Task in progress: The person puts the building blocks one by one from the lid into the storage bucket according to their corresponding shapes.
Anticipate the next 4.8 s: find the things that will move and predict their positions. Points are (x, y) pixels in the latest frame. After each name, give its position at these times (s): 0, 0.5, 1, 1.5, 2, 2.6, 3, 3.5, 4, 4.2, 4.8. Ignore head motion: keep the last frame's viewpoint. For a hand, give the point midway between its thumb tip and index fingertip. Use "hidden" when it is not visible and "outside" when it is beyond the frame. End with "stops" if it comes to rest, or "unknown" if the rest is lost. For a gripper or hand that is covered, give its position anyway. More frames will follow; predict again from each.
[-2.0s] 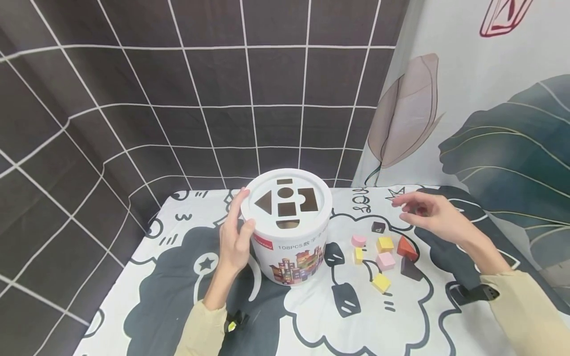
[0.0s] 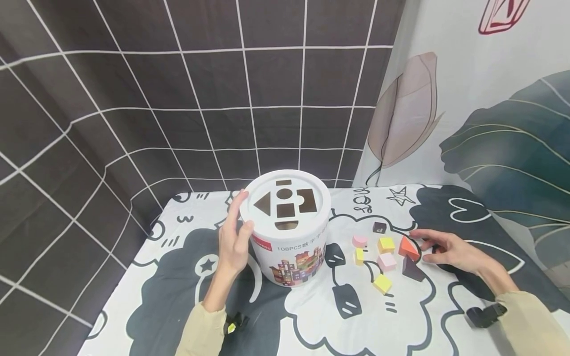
orange triangular block: (409, 248) (408, 249) (407, 249) (409, 246) (408, 236) (395, 216) (381, 204) (360, 191) (326, 186) (313, 187) (279, 188)
right hand: (422, 248) (417, 248) (415, 249) (418, 245) (417, 236) (406, 216) (392, 203) (370, 190) (337, 186) (324, 187) (290, 189)

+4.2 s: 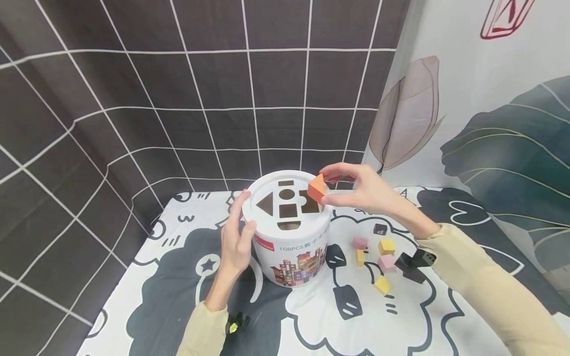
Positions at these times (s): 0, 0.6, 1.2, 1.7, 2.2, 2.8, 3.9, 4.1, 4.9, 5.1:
orange triangular block: (317, 188) (283, 188) (268, 196) (267, 209) hidden hidden hidden hidden hidden hidden
right hand: (327, 188) (293, 189) (276, 196) (279, 192) (343, 176) (391, 200) (401, 224) (399, 225) (391, 228) (390, 228)

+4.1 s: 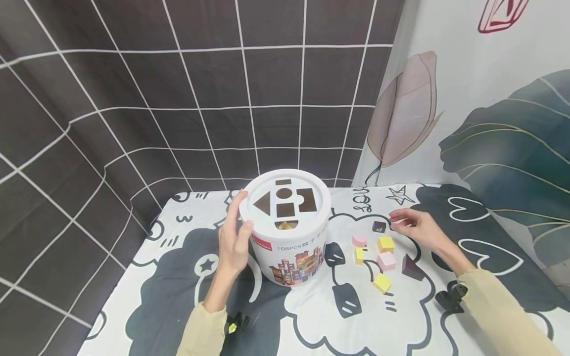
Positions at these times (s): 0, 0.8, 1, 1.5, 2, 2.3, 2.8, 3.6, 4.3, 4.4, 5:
small dark rectangular block: (379, 226) (379, 226) (379, 226) (378, 227) (379, 225) (381, 220) (380, 211) (371, 196) (348, 174) (344, 172) (311, 166)
right hand: (397, 222) (389, 225) (388, 226) (387, 227) (388, 226) (390, 221) (389, 214) (380, 197) (355, 175) (351, 172) (319, 165)

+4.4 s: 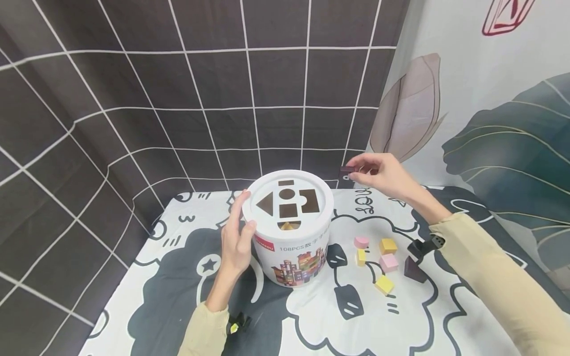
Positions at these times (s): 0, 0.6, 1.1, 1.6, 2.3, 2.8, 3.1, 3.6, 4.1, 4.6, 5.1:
small dark rectangular block: (347, 173) (314, 167) (297, 169) (288, 175) (285, 179) hidden hidden hidden hidden hidden hidden
right hand: (354, 173) (322, 166) (305, 168) (294, 173) (292, 177) (309, 170) (341, 171) (382, 195) (401, 215) (406, 232) (403, 239)

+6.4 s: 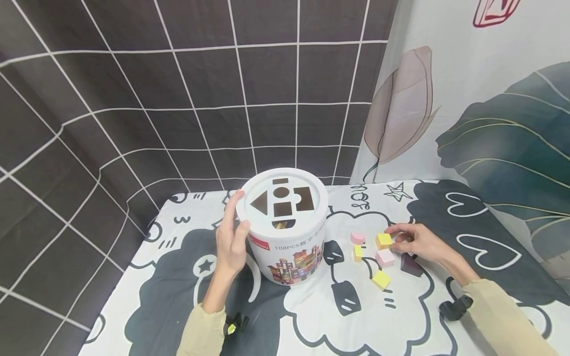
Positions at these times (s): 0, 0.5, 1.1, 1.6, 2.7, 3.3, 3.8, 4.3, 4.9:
yellow cube block: (384, 241) (385, 240) (387, 234) (385, 227) (373, 203) (349, 190) (322, 191) (296, 199) (281, 205)
right hand: (394, 243) (395, 240) (397, 232) (396, 226) (385, 202) (361, 191) (333, 191) (307, 197) (292, 203)

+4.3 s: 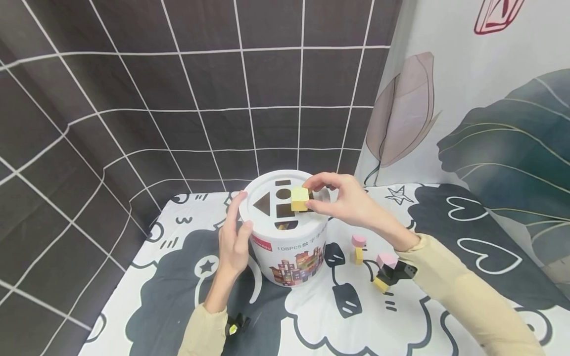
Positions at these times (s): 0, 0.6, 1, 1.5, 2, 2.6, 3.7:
yellow cube block: (299, 200) (285, 206) hidden hidden hidden hidden hidden
right hand: (310, 199) (295, 204) (307, 199) (356, 196) (389, 216) (388, 231) (371, 238)

